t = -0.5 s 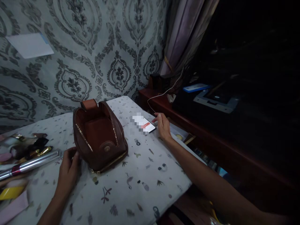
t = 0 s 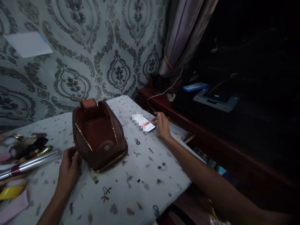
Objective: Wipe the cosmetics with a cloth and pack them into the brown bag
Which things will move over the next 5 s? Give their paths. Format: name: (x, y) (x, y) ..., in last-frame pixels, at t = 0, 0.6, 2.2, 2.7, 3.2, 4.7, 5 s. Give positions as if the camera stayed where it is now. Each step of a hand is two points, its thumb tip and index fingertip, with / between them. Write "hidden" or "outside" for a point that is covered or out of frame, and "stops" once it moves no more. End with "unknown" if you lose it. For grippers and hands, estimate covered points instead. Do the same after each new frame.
silver tube with red band: (28, 166) (28, 166) (28, 166) (28, 166) (28, 166) (45, 159) (48, 155)
left hand: (78, 151)/(78, 149) (78, 151)/(78, 149) (78, 151)/(79, 149) (78, 155)/(78, 152) (75, 159)/(76, 154) (28, 186)/(25, 174) outside

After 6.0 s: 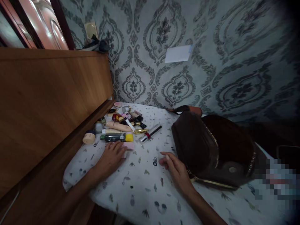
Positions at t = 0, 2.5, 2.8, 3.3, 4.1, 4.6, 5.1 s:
gold square compact with black round center: hidden (134, 121) (147, 146) (153, 150) stops
left hand: (123, 157)/(126, 149) (136, 128)/(134, 118) (141, 145)/(140, 132) (119, 128)/(119, 126) (126, 132)/(124, 131) (121, 122)/(119, 124) (106, 107)/(104, 106)
right hand: (166, 155)/(159, 154) (149, 131)/(141, 133) (152, 141)/(143, 141) (160, 145)/(148, 144) (164, 144)/(151, 145) stops

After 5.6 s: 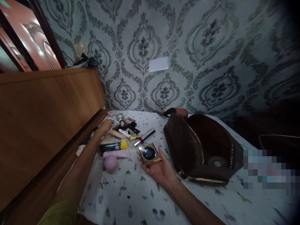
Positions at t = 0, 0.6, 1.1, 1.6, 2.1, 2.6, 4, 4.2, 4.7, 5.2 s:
gold square compact with black round center: (149, 153) (150, 153) (150, 154) (150, 153) (150, 157) (147, 158) (145, 156) (146, 157) (144, 159) (144, 160)
small white wiping cloth: (119, 117) (120, 117) (125, 125) (134, 138) (147, 152) (144, 153) (138, 149) (140, 149) (139, 146) (141, 150)
left hand: (115, 125)/(114, 123) (123, 123)/(123, 120) (121, 120)/(120, 118) (133, 134)/(133, 132) (149, 152)/(150, 144) (145, 147)/(145, 150) (138, 143)/(142, 145) (139, 145)/(143, 144) (142, 147)/(143, 145) (142, 146)/(145, 145)
right hand: (156, 148)/(144, 149) (155, 148)/(145, 149) (156, 148)/(145, 149) (155, 148)/(146, 148) (154, 150)/(147, 154) (152, 149)/(143, 154) (151, 151)/(143, 151) (151, 154)/(143, 150) (146, 158)/(141, 150) (150, 156)/(141, 153)

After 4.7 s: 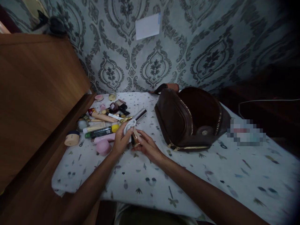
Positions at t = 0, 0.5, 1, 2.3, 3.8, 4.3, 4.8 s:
gold square compact with black round center: (135, 138) (135, 140) (139, 132) (138, 129) (138, 130) (136, 132) (141, 127)
small white wiping cloth: (129, 127) (132, 130) (131, 130) (127, 127) (125, 130) (123, 128) (131, 130)
left hand: (132, 127)/(134, 125) (133, 126)/(135, 126) (130, 124)/(133, 124) (127, 123)/(130, 119) (128, 124)/(128, 121) (127, 124)/(127, 121) (131, 127)/(133, 122)
right hand: (137, 137)/(133, 130) (140, 135)/(133, 133) (143, 129)/(136, 130) (142, 133)/(144, 120) (147, 128)/(145, 126) (142, 133)/(141, 125) (145, 129)/(148, 124)

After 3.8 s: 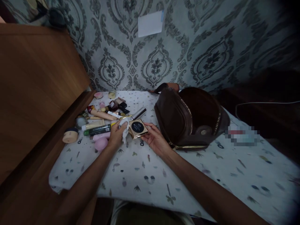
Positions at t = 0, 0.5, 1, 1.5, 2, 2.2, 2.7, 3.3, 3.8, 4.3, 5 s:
gold square compact with black round center: (138, 128) (135, 130) (141, 126) (138, 125) (137, 128) (136, 128) (140, 125) (138, 125) (138, 125) (139, 124) (144, 122)
small white wiping cloth: (125, 128) (123, 126) (131, 128) (126, 128) (124, 126) (124, 127) (127, 127) (126, 127) (128, 129) (129, 135) (131, 133)
left hand: (127, 122)/(128, 119) (127, 122)/(126, 119) (131, 125)/(133, 120) (129, 123)/(129, 119) (127, 123)/(125, 119) (127, 124)/(126, 119) (131, 128)/(129, 124) (129, 128)/(127, 120) (134, 129)/(132, 123) (136, 131)/(134, 131) (135, 131)/(135, 130)
right hand: (147, 126)/(145, 124) (142, 131)/(140, 123) (145, 127)/(148, 123) (147, 126)/(148, 125) (144, 129)/(142, 122) (142, 133)/(141, 122) (143, 130)/(147, 121) (142, 133)/(142, 122) (140, 134)/(142, 121) (139, 133)/(144, 119) (142, 130)/(151, 121)

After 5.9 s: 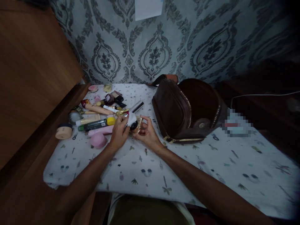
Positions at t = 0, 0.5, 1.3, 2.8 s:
gold square compact with black round center: (135, 125) (135, 121) (135, 119) (153, 110)
small white wiping cloth: (131, 119) (134, 130) (123, 121) (143, 146)
left hand: (129, 126)/(135, 121) (127, 131)/(137, 130) (126, 118)/(126, 115) (148, 135)/(141, 135)
right hand: (132, 135)/(140, 118) (132, 135)/(141, 118) (135, 130)/(144, 114) (150, 129)/(164, 94)

